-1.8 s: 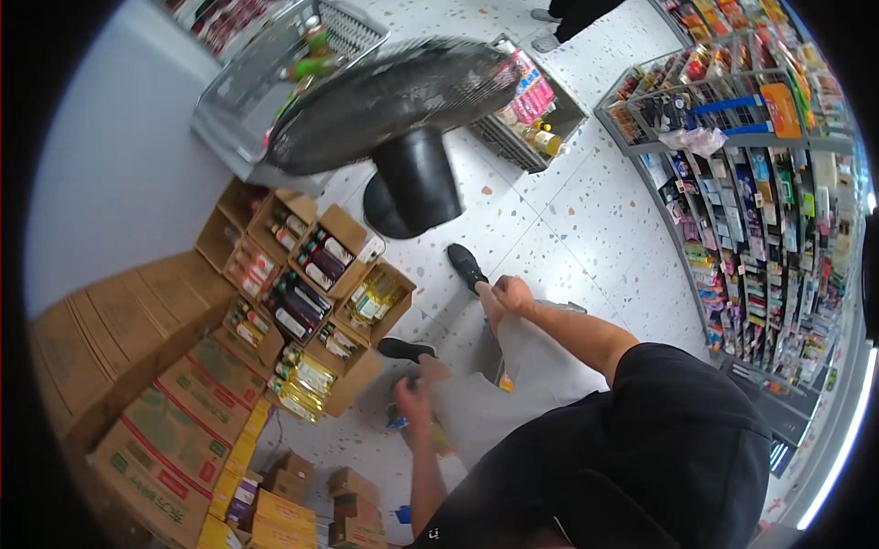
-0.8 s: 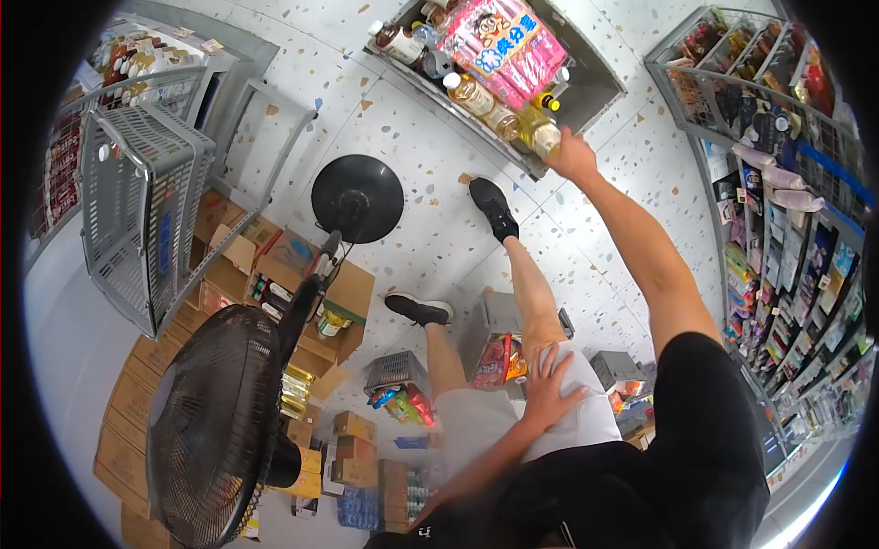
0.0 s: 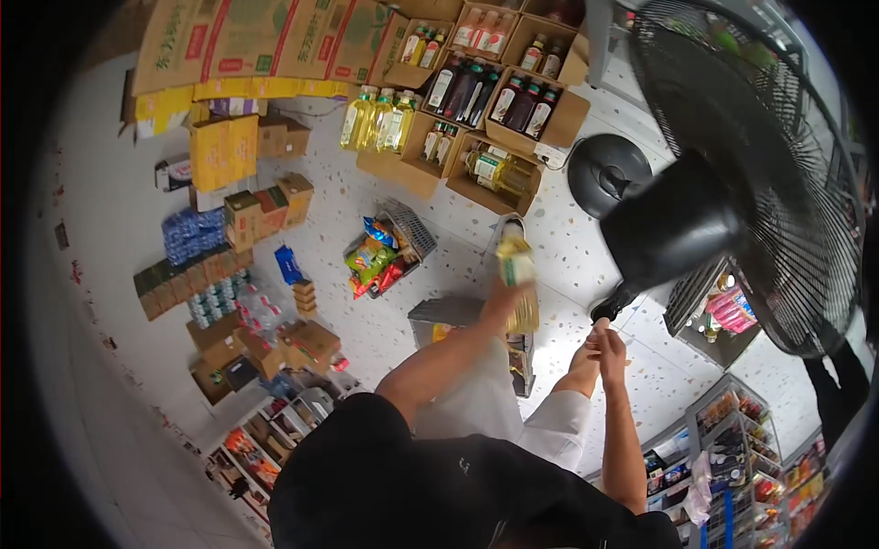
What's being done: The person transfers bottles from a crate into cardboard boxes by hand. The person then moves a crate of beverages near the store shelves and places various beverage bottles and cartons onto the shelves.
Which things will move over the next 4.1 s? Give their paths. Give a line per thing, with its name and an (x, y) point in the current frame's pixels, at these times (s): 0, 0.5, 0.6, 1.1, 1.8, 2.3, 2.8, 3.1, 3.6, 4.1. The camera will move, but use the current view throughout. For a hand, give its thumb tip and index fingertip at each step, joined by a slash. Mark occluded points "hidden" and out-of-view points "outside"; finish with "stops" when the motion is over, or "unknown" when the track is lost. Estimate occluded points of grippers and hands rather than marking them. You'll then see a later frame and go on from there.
yellow tea bottle with green label: (518, 279) (478, 194) (476, 201) (482, 196) (487, 181) (487, 181) hidden hidden hidden hidden
yellow tea bottle with green label: hidden hidden hidden hidden hidden hidden (774, 299) (774, 299) (765, 287) (761, 344)
left hand: (534, 284)/(525, 273) (481, 183)/(481, 192) (478, 190)/(477, 197) (487, 185)/(484, 187) (502, 197)/(501, 204) (568, 346)/(559, 343) (645, 448)/(641, 425) (680, 381)/(672, 381) (757, 279)/(746, 256) (764, 286)/(758, 263)
right hand: (602, 329)/(593, 331) (527, 261)/(531, 258) (513, 209)/(517, 200) (501, 185)/(506, 156) (503, 203)/(508, 186) (601, 346)/(603, 348) (736, 341)/(743, 338) (770, 315)/(774, 314) (756, 296)/(766, 301) (750, 357)/(760, 364)

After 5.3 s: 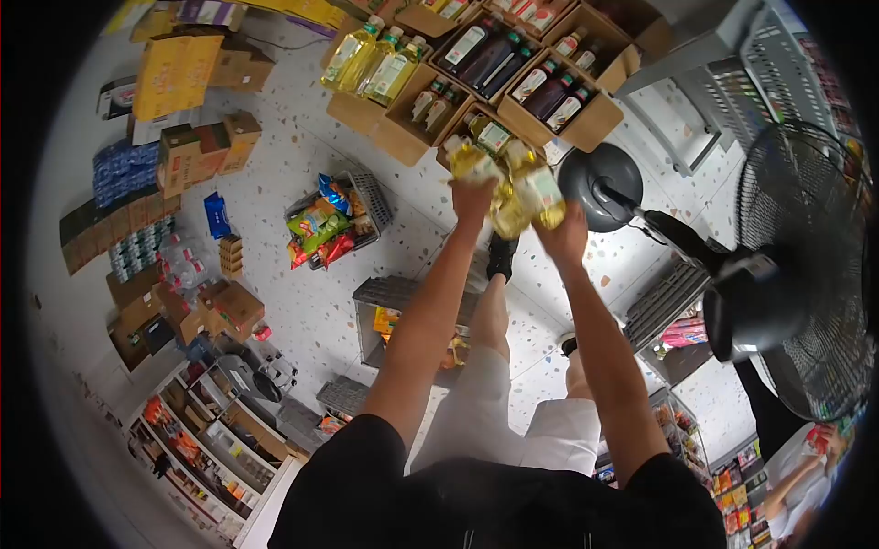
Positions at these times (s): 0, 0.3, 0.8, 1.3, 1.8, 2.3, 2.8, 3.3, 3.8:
pink pack of ice pops: (684, 332) (684, 332) (684, 332) (684, 332) (684, 332) (685, 324) (653, 359) stops
yellow tea bottle with green label: (486, 185) (483, 161) (483, 155) hidden hidden hidden hidden hidden hidden
yellow tea bottle with green label: (534, 184) (502, 136) (505, 135) hidden hidden hidden hidden hidden hidden
left hand: (495, 178)/(460, 179) (486, 150)/(469, 159) (500, 184)/(481, 180) (522, 336)/(520, 338) (664, 405)/(658, 404) (634, 394)/(629, 395) (637, 368)/(635, 368) (633, 340)/(613, 344) (635, 335)/(630, 338)
right hand: (535, 219)/(561, 207) (510, 162)/(523, 136) (528, 180)/(531, 155) (629, 390)/(630, 385) (700, 386)/(702, 381) (705, 336)/(713, 320) (666, 390)/(668, 383) (675, 389)/(663, 389) (697, 372)/(696, 376)

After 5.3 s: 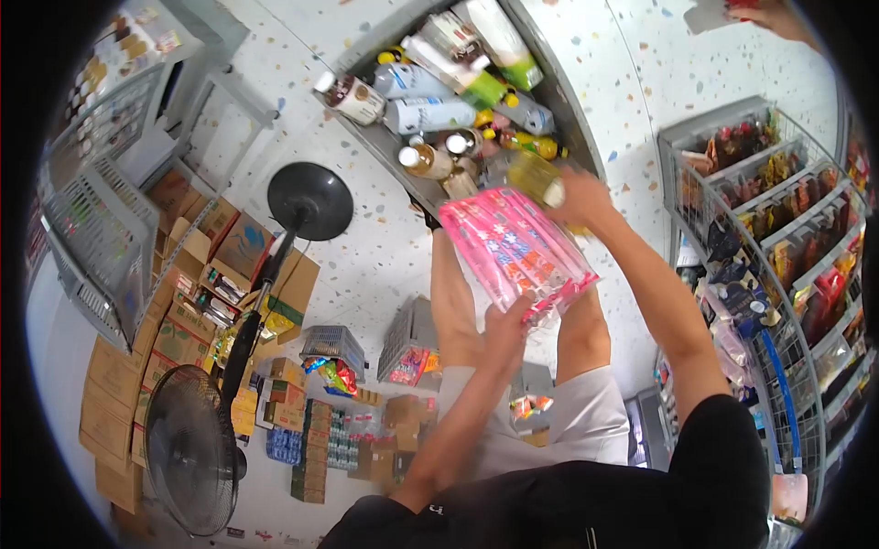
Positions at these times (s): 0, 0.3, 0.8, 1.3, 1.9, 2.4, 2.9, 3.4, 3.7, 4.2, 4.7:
pink pack of ice pops: (516, 251) (541, 195) (525, 179) stops
yellow tea bottle with green label: (541, 184) (618, 221) (553, 258) (508, 289) (382, 361) (257, 334) (256, 330) hidden hidden hidden hidden
left hand: (526, 297)/(530, 289) (554, 230)/(556, 223) (509, 229)/(508, 240) (501, 284)/(518, 273) (366, 360)/(378, 344) (252, 333)/(271, 331) (255, 325)/(274, 337) (348, 331)/(361, 329) (399, 313)/(415, 309) (446, 254)/(467, 242) (443, 200)/(451, 186)
right hand: (549, 212)/(565, 175) (613, 242)/(637, 212) (559, 266)/(557, 248) (504, 309)/(514, 278) (425, 396)/(428, 380) (431, 389)/(441, 385) (397, 396)/(408, 393) (432, 386)/(442, 384) (544, 290)/(540, 294) (618, 172)/(601, 172) (602, 113)/(583, 105)

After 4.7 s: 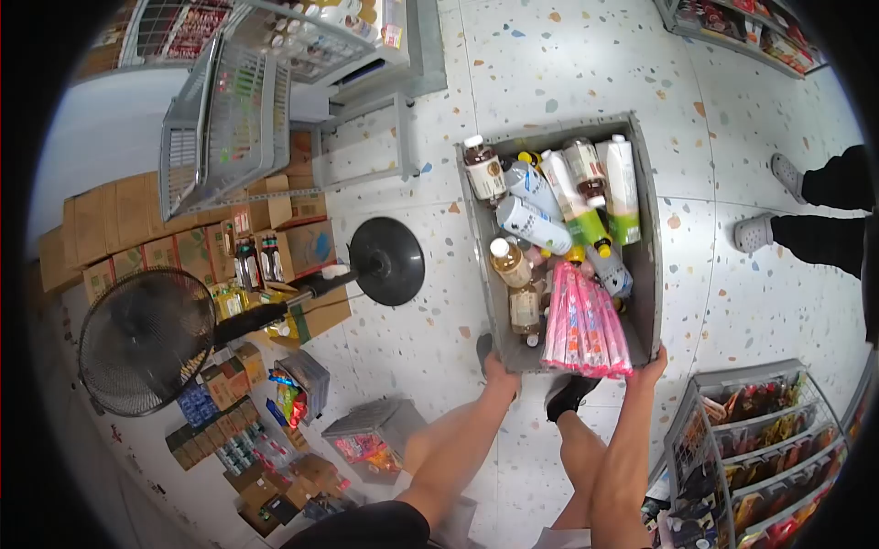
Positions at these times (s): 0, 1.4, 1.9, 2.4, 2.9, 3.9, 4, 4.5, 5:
pale blue drink bottle with black cap: (533, 226) (533, 226) (533, 226) (533, 226) (533, 226) (533, 226) (533, 226) (533, 226) outside
left hand: (495, 343)/(508, 335) outside outside outside outside unknown
right hand: (660, 341)/(649, 328) outside outside outside outside outside outside outside outside

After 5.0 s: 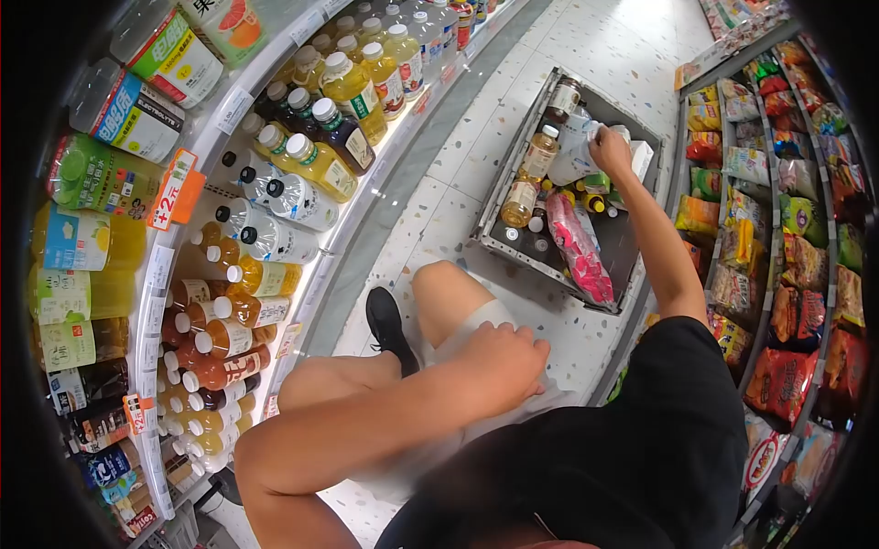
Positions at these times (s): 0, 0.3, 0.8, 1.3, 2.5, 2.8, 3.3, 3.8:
pale blue drink bottle with black cap: (574, 156) (578, 172) (532, 133) hidden hidden hidden hidden hidden
left hand: (537, 389)/(528, 356) (532, 388)/(527, 354) (527, 421)/(544, 392) (555, 422)/(554, 395) (522, 407)/(523, 384) (517, 427)/(530, 381) (527, 410)/(538, 366) (533, 407)/(544, 365)
right hand: (587, 139)/(600, 139) (599, 165)/(612, 169) (605, 134)/(602, 131) (250, 104)/(249, 102) (385, 86)/(382, 87) (654, 130)/(645, 130) (573, 228)/(593, 197) (588, 231)/(598, 223)

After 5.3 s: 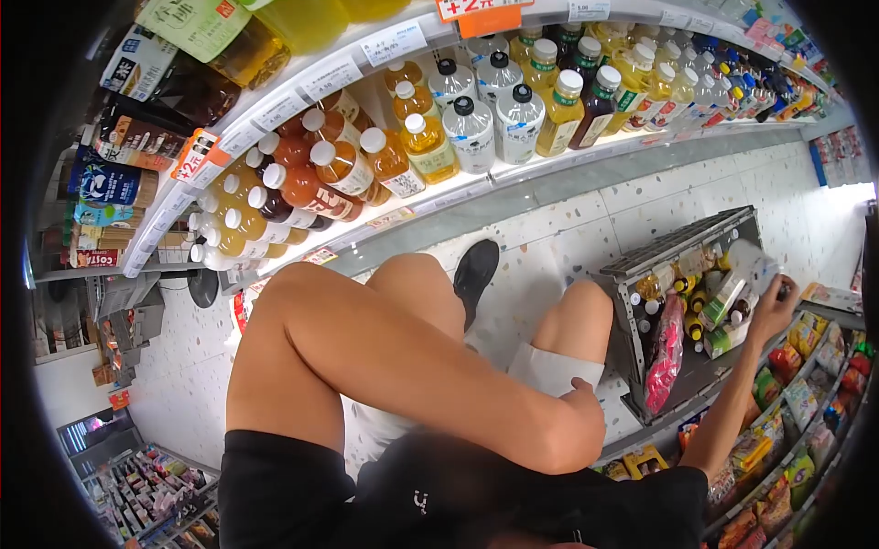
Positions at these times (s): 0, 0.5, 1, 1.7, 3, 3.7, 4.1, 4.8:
pink pack of ice pops: (665, 354) (665, 354) (665, 354) (724, 351) (718, 273) (718, 273) (718, 273) hidden
pale blue drink bottle with black cap: (758, 269) (625, 155) (607, 363) (582, 421) (576, 424) (526, 440) (518, 404) (528, 425)
pale blue drink bottle with black cap: (695, 356) (695, 356) (695, 356) (695, 356) (690, 363) (603, 174) (532, 82) hidden
left hand: (546, 452)/(563, 435) (556, 454)/(574, 435) (627, 409)/(657, 341) (592, 452)/(634, 406) (574, 452)/(617, 400) (528, 465)/(569, 440) (529, 450)/(572, 424) (513, 456)/(535, 444)
right hand: (781, 276)/(783, 277) (709, 200)/(690, 184) (674, 366)/(677, 343) (752, 353)/(747, 359) (688, 364)/(695, 368) (631, 228)/(617, 192) (568, 114)/(574, 85) (428, 35)/(430, 9)

